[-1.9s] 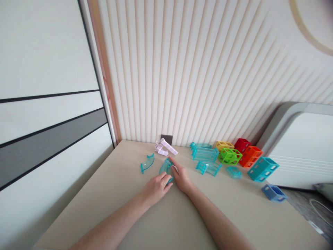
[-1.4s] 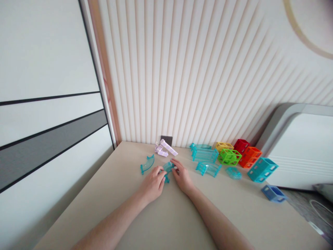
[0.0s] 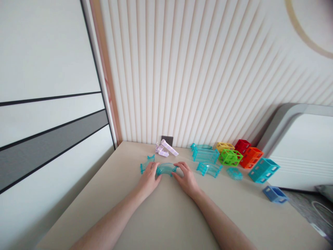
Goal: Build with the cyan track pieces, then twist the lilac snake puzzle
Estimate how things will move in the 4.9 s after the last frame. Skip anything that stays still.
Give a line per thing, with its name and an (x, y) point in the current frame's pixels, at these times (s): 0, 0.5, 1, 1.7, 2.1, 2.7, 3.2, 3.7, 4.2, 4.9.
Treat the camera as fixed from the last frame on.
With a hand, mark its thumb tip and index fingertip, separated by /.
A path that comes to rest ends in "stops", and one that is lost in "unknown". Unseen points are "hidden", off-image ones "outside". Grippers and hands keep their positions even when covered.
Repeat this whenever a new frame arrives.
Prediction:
curved translucent cyan track piece: (147, 164) (147, 164) (147, 164) (147, 164) (147, 164) (147, 164) (147, 164) (150, 160) (148, 163) (158, 157)
left hand: (158, 174)/(161, 165) (158, 174)/(160, 162) (158, 173)/(158, 160) (158, 173)/(157, 159) (159, 173)/(156, 160) (159, 173)/(157, 160) (159, 173)/(157, 159) (152, 162)/(151, 161) (144, 167)/(146, 167) (149, 159)/(151, 158)
right hand: (174, 172)/(173, 166) (174, 171)/(174, 166) (173, 174)/(173, 169) (174, 175)/(174, 167) (174, 175)/(175, 163) (174, 176)/(176, 161) (174, 175)/(177, 161) (174, 176)/(177, 160) (174, 176)/(176, 161) (174, 172)/(178, 157)

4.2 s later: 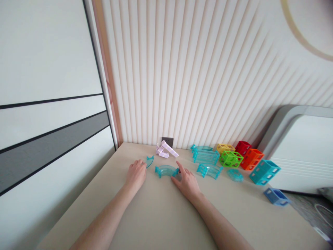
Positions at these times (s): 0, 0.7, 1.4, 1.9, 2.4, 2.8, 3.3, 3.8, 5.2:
curved translucent cyan track piece: (148, 164) (158, 158) (168, 166) stops
left hand: (144, 169)/(146, 169) (149, 160)/(151, 159) (163, 173)/(159, 159) (159, 171)/(158, 161) (159, 171)/(158, 162) (159, 172)/(158, 163) (160, 172)/(157, 163) (160, 173)/(157, 162) (158, 175)/(156, 163)
right hand: (174, 177)/(176, 162) (174, 174)/(178, 159) (175, 172)/(177, 164) (174, 172)/(176, 164) (174, 172)/(177, 163) (174, 172)/(177, 162) (173, 173)/(176, 164) (173, 173)/(176, 169) (173, 177)/(176, 172)

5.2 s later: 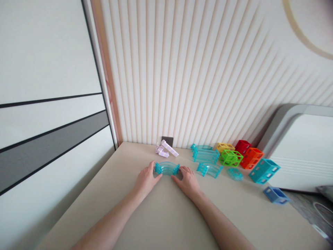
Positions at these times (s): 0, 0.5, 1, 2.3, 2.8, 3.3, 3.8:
curved translucent cyan track piece: (166, 170) (166, 170) (168, 171) (214, 185) (213, 184) (212, 181) (212, 178)
curved translucent cyan track piece: (166, 166) (166, 166) (168, 167) (212, 180) (212, 179) (211, 176) (211, 173)
left hand: (158, 174)/(155, 163) (158, 175)/(155, 164) (160, 176)/(156, 165) (205, 188)/(199, 175) (206, 190)/(200, 176) (207, 189)/(200, 178) (206, 182)/(198, 172)
right hand: (173, 176)/(176, 171) (174, 176)/(177, 170) (175, 176)/(178, 170) (221, 191)/(222, 185) (220, 190)/(221, 184) (219, 188)/(220, 182) (217, 185)/(218, 179)

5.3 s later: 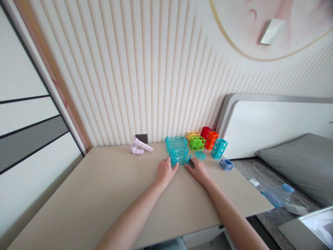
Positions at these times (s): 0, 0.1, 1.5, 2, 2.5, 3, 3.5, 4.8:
lilac snake puzzle: (140, 146) (140, 146) (140, 146) (140, 146) (140, 146) (140, 146) (140, 145) (129, 159)
left hand: (176, 163)/(170, 160) (176, 163)/(170, 160) (174, 166)/(170, 165) (174, 166)/(170, 165) (174, 166)/(170, 165) (175, 165)/(170, 165) (142, 156)/(147, 153) (128, 156)/(129, 156)
right hand: (185, 165)/(187, 161) (185, 165)/(187, 161) (187, 162)/(188, 158) (186, 165)/(187, 160) (187, 166)/(188, 161) (187, 166)/(188, 160) (188, 168)/(190, 159) (179, 171)/(177, 169)

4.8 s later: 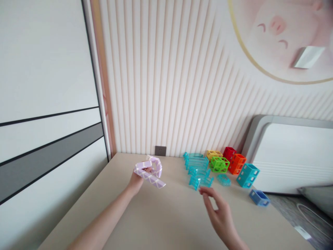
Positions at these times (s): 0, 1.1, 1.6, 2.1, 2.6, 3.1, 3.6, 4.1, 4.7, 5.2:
lilac snake puzzle: (150, 171) (163, 174) (161, 174) (160, 175) (160, 178) (159, 175) (160, 176) (164, 178) (165, 179) (165, 181)
left hand: (150, 168)/(150, 168) (153, 173)/(155, 174) (152, 172)/(155, 177) (153, 173)/(158, 182) (157, 176)/(158, 186) (157, 176)/(159, 179) (157, 177)/(157, 176) (160, 177)/(163, 181) (159, 179)/(164, 187) (158, 183)/(167, 196)
right hand: (205, 195)/(200, 192) (168, 178)/(167, 175) (170, 178)/(168, 177) (174, 176)/(172, 176) (177, 176)/(174, 171) (175, 176)/(177, 167) (166, 181)/(163, 178) (169, 177)/(169, 177) (173, 178)/(169, 178) (174, 178)/(168, 176)

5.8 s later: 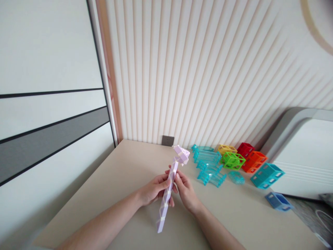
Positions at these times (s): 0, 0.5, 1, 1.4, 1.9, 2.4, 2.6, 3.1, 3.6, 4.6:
lilac snake puzzle: (173, 172) (180, 173) (173, 173) (174, 173) (172, 175) (174, 177) (173, 179) (174, 180) (174, 177) (162, 184)
left hand: (171, 180)/(176, 183) (164, 167)/(169, 170) (162, 168)/(165, 164) (162, 166)/(166, 165) (160, 163)/(163, 169) (162, 167)/(167, 170) (162, 168)/(166, 165) (164, 172)/(167, 164) (159, 165)/(162, 160) (167, 170)/(170, 174)
right hand: (175, 173)/(168, 169) (182, 170)/(174, 168) (172, 174)/(169, 177) (175, 171)/(171, 177) (172, 173)/(169, 177) (174, 171)/(170, 178) (174, 172)/(169, 182) (176, 173)/(170, 186) (173, 176)/(169, 177) (174, 172)/(169, 175)

